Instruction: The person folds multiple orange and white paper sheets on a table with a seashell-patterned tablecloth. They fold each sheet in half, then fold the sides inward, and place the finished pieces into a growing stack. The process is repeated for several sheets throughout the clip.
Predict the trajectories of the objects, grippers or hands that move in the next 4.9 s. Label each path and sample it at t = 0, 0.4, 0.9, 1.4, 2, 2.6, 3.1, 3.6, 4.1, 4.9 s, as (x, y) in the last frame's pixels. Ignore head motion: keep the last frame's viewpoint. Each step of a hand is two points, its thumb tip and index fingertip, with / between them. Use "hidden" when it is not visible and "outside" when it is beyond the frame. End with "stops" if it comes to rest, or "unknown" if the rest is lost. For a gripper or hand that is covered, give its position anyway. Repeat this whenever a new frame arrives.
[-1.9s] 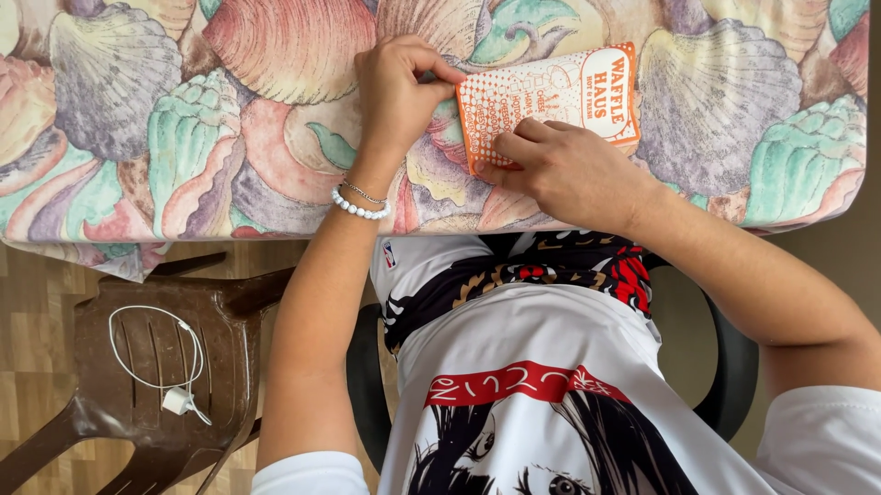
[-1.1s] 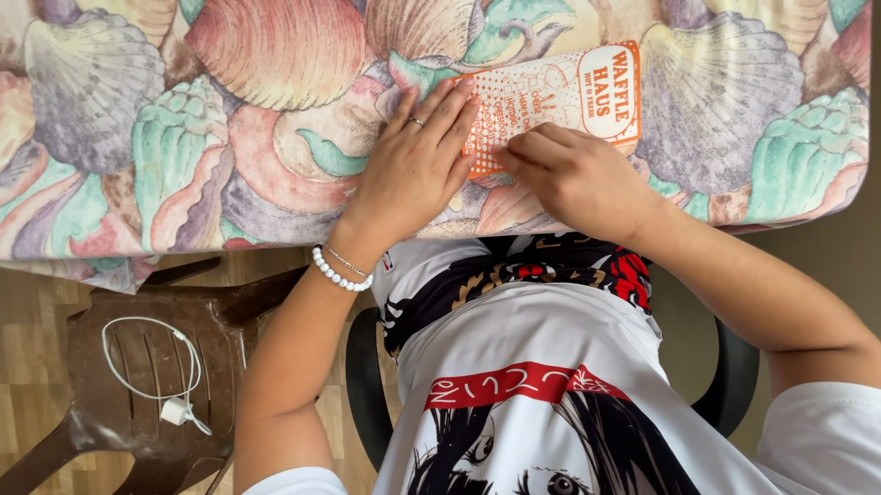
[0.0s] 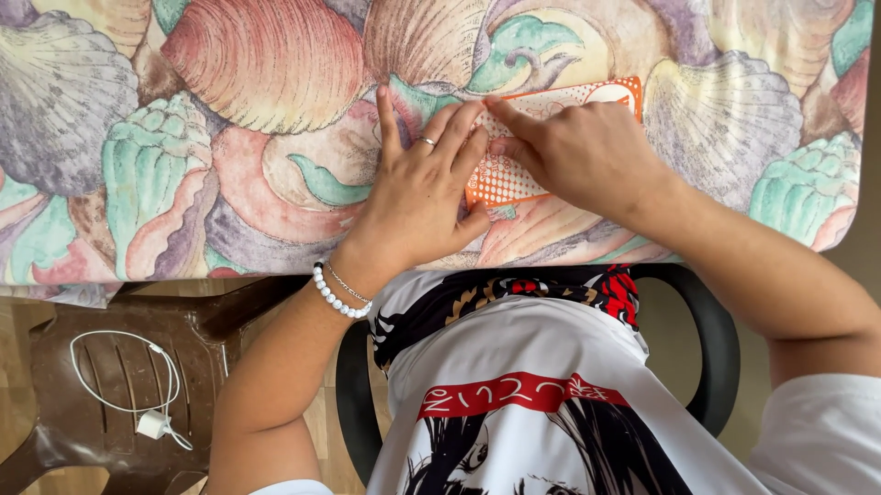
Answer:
folded orange and white Waffle Haus wrapper: (551, 143) (546, 147) (561, 142) (553, 154) (561, 160) (544, 137) outside outside outside outside
left hand: (496, 208)/(483, 134) (485, 201)/(478, 140) (486, 194)/(500, 136) (488, 208)/(495, 139) (497, 178)/(499, 101) (392, 134)/(437, 101) (434, 195)/(420, 162) (426, 192)/(418, 165) (548, 47)/(557, 34) outside
right hand: (499, 150)/(493, 98) (609, 129)/(621, 89) (614, 187)/(587, 184) (513, 164)/(505, 108) (623, 134)/(624, 86) (578, 184)/(544, 166) outside outside outside outside

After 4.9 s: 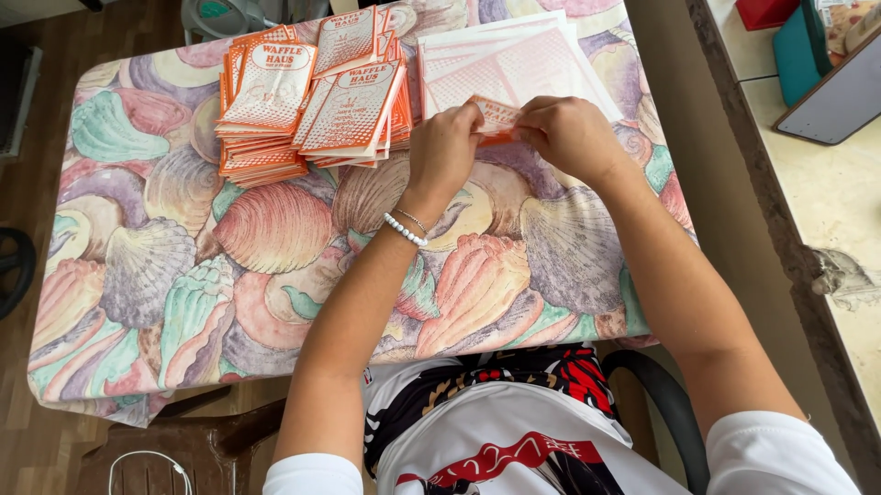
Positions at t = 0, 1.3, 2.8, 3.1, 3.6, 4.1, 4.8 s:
unfolded white sheet with faint orange print: (502, 80) (512, 108) (364, 260) (360, 267) (364, 266) (379, 257) (362, 269)
left hand: (479, 139)/(479, 127) (370, 114)/(444, 134) (374, 222)/(384, 214) (368, 221)/(378, 215) (374, 224)/(384, 218) (376, 222)/(390, 226) (376, 222)/(386, 231)
right hand: (514, 132)/(517, 129) (508, 164)/(493, 147) (514, 203)/(558, 140) (514, 211)/(561, 147) (517, 209)/(550, 151) (524, 204)/(559, 141) (438, 216)/(442, 172)

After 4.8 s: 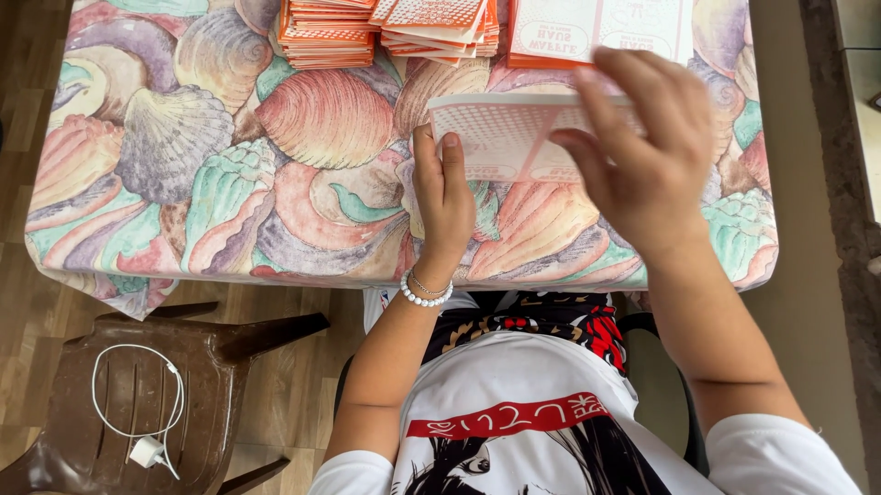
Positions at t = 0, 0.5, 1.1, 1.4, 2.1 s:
unfolded white sheet with faint orange print: (553, 138) (553, 134) (552, 183) (551, 204) (548, 200)
left hand: (448, 138)/(453, 153) (448, 140)/(456, 153) (457, 188)/(467, 204) (452, 147)/(434, 106) (469, 142)/(467, 143)
right hand: (552, 129)/(575, 75) (534, 89)/(530, 76) (561, 109)/(550, 130) (527, 132)/(522, 129) (519, 135)/(512, 136)

